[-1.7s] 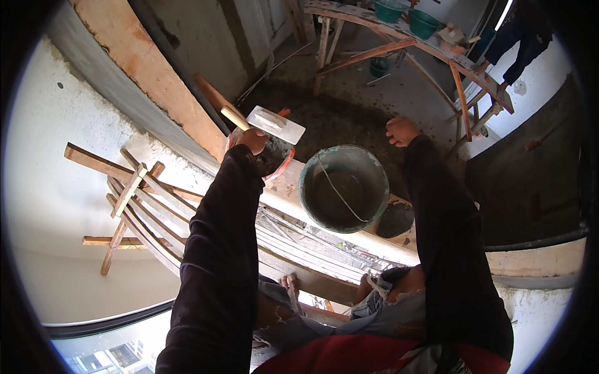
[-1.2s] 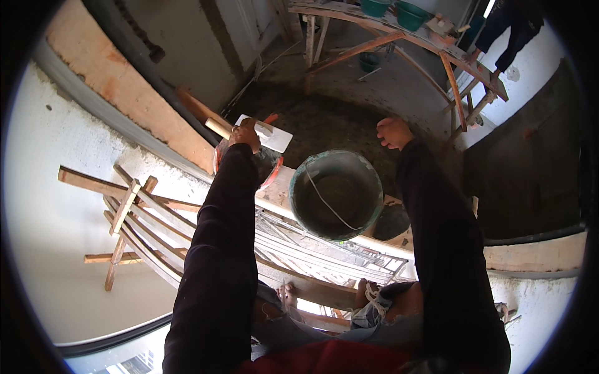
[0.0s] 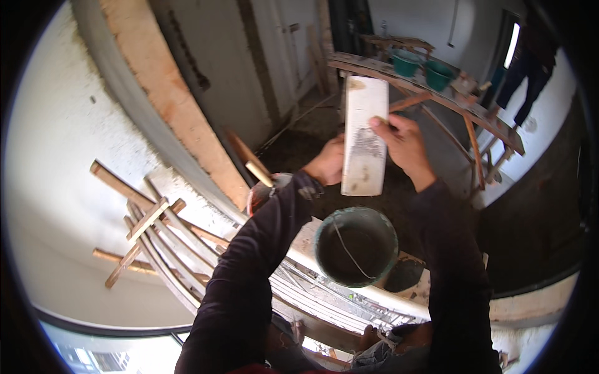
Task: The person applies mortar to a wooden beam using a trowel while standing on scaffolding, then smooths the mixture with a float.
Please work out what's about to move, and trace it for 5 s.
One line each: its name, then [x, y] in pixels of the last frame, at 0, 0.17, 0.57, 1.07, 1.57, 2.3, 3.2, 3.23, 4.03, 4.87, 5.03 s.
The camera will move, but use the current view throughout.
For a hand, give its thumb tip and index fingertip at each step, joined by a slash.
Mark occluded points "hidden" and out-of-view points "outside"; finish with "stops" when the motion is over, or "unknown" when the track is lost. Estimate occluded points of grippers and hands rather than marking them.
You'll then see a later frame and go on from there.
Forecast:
white plastering float: [365, 137] [361, 134] [359, 133] [345, 124] [358, 128] [301, 172] [291, 206] [291, 206] [280, 204] [292, 202] [283, 196]
green bucket with wire handle: [356, 247] [356, 247] [356, 247] [356, 247] [356, 247] [356, 247] [356, 247] [356, 247] [380, 250] [456, 290] [455, 291]
left hand: [361, 141]/[370, 136] [361, 137]/[372, 131] [357, 133]/[368, 129] [334, 125]/[356, 126] [347, 134]/[366, 129] [304, 166]/[295, 164] [294, 202]/[284, 196] [295, 201]/[285, 195] [254, 197]/[245, 195] [290, 205]/[282, 196] [283, 199]/[278, 192]
right hand: [372, 121]/[369, 121] [371, 115]/[369, 119] [378, 103]/[366, 113] [348, 128]/[350, 108] [361, 98]/[361, 101] [424, 145]/[422, 149] [404, 264]/[403, 263] [402, 265]/[402, 264] [395, 280]/[398, 273] [455, 318]/[456, 312] [454, 322]/[454, 316]

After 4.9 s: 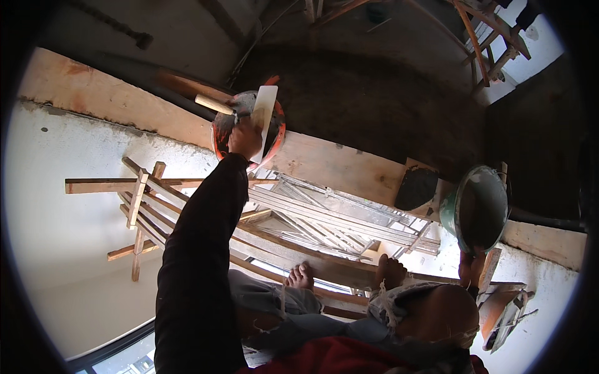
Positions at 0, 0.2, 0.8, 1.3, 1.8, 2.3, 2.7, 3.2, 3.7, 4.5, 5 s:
white plastering float: [262, 123] [244, 120] [189, 232] [192, 236] [192, 236] [192, 236] [192, 236] [192, 236] hidden hidden hidden
green bucket with wire handle: [477, 210] [474, 210] [471, 208] [423, 168] [403, 162] [434, 158] [435, 139] [237, 74] [202, 197] [214, 255] [211, 255]
orange mortar bucket: [249, 129] [249, 129] [249, 129] [249, 129] [246, 132] [305, 151] [329, 164] stops
wooden-handled trowel: [233, 113] [233, 113] [233, 113] [233, 113] [233, 113] [233, 113] [233, 113] [233, 113] [233, 113] [331, 133] [354, 146]
left hand: [258, 127]/[247, 120] [241, 125]/[236, 118] [191, 243]/[184, 241] [207, 211]/[198, 209] [213, 116]/[216, 121] [277, 120]/[283, 122] [294, 174]/[297, 181] [140, 245]/[167, 155] [177, 241]/[173, 235] [193, 289]/[186, 285] [185, 290]/[184, 286]
right hand: [476, 244]/[477, 235] [475, 247]/[475, 238] [481, 229]/[481, 219] [468, 211]/[462, 199] [438, 211]/[433, 196] [451, 212]/[449, 199] [465, 200]/[462, 184] [315, 113]/[317, 79] [245, 215]/[251, 192] [317, 115]/[311, 112] [388, 146]/[383, 132]

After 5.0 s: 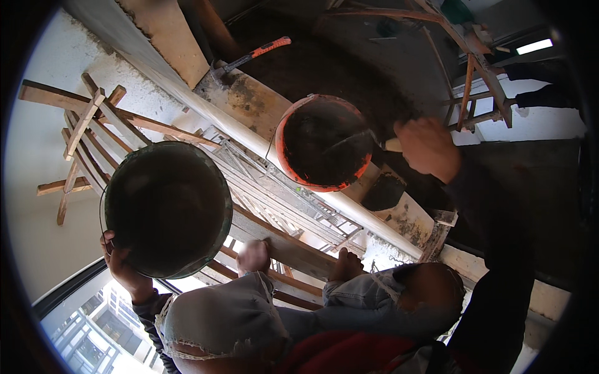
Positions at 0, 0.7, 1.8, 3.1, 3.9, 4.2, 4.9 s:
green bucket with wire handle: [168, 209] [166, 202] [168, 203] [194, 179] [313, 102] [316, 102] [332, 103]
wooden-handled trowel: [370, 137] [392, 191] [186, 148] [245, 161] [312, 81] [315, 102] [287, 97]
left hand: [126, 250]/[125, 245] [112, 235]/[107, 206] [114, 208]/[122, 185] [144, 208]/[148, 156] [268, 97]/[290, 56] [280, 82]/[295, 54] [315, 56]/[323, 56]
right hand: [400, 150]/[400, 135] [418, 208]/[418, 198] [212, 170]/[215, 163] [291, 180]/[277, 168] [352, 123]/[345, 100] [354, 141]/[345, 121] [344, 136]/[335, 118]

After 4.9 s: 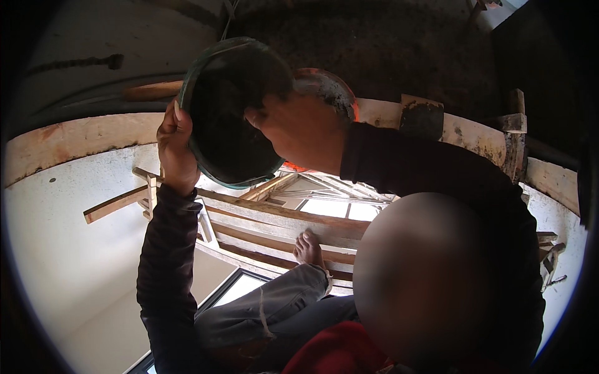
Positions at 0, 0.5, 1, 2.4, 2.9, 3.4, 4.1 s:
green bucket with wire handle: [236, 112] [246, 113] [248, 113] [252, 113] [246, 117] stops
wooden-handled trowel: [241, 112] [258, 103] [283, 88] [293, 115] [263, 104] [251, 140] [267, 119]
left hand: [178, 109]/[194, 92] [192, 107]/[203, 90] [216, 107]/[212, 86] [216, 114]/[210, 90] [188, 124]/[195, 102] [188, 123]/[200, 102] [189, 115]/[201, 95]
right hand: [277, 124]/[261, 114] [297, 114]/[275, 107] [314, 98]/[291, 87] [318, 131]/[296, 114] [310, 150]/[283, 122] [302, 162]/[273, 140] [312, 148]/[290, 128]

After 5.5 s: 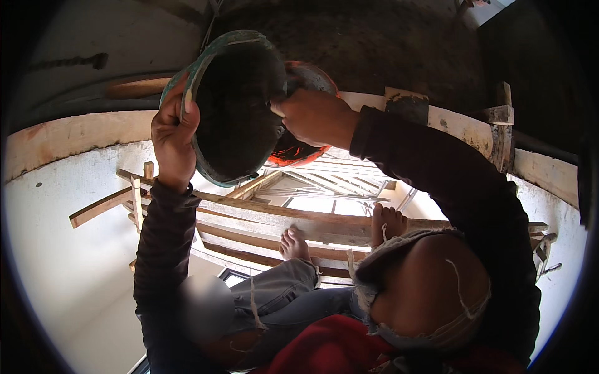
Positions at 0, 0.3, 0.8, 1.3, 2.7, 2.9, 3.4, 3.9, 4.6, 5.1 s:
green bucket with wire handle: [231, 108] [230, 109] [229, 108] [228, 108] [230, 108] [232, 111] [230, 109] [234, 106] [208, 107] [198, 101]
wooden-handled trowel: [268, 104] [259, 104] [256, 121] [247, 106] [266, 88] [276, 79] [276, 95] [279, 109] [327, 126] [341, 128]
left hand: [194, 102]/[197, 81] [188, 105]/[188, 80] [184, 103]/[185, 78] [182, 104]/[184, 80] [197, 101]/[205, 97] [215, 102]/[215, 119] [203, 101]/[206, 116] [204, 98]/[210, 101] [169, 140]/[175, 119] [160, 141]/[164, 117]
right hand: [290, 120]/[276, 107] [287, 129]/[275, 113] [287, 140]/[269, 124] [282, 135]/[269, 123] [294, 105]/[278, 89] [287, 85]/[285, 79] [284, 94]/[288, 93] [295, 113]/[292, 110] [369, 154]/[365, 136] [383, 148]/[378, 134]

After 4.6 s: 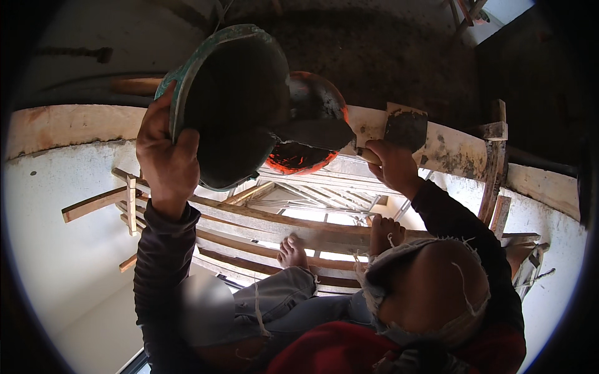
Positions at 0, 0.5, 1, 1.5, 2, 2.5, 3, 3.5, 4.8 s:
green bucket with wire handle: [227, 107] [220, 99] [233, 100] [224, 99] [224, 100] [234, 103] [241, 96] [204, 85] [190, 101]
wooden-handled trowel: [332, 137] [345, 139] [402, 143] [344, 128] [332, 59] [314, 111] [329, 125] [352, 137] [346, 119]
left hand: [185, 135]/[192, 115] [177, 135]/[183, 111] [190, 132]/[197, 112] [181, 131]/[185, 117] [190, 138]/[198, 119] [185, 143]/[176, 158] [191, 132]/[191, 130] [149, 124]/[143, 92] [122, 134]/[127, 113]
right hand: [371, 166]/[369, 148] [385, 161]/[380, 147] [433, 173]/[428, 158] [369, 160]/[371, 173] [366, 103]/[375, 96] [338, 133]/[344, 130] [375, 141]/[374, 130] [390, 150]/[386, 139] [377, 160]/[376, 149]

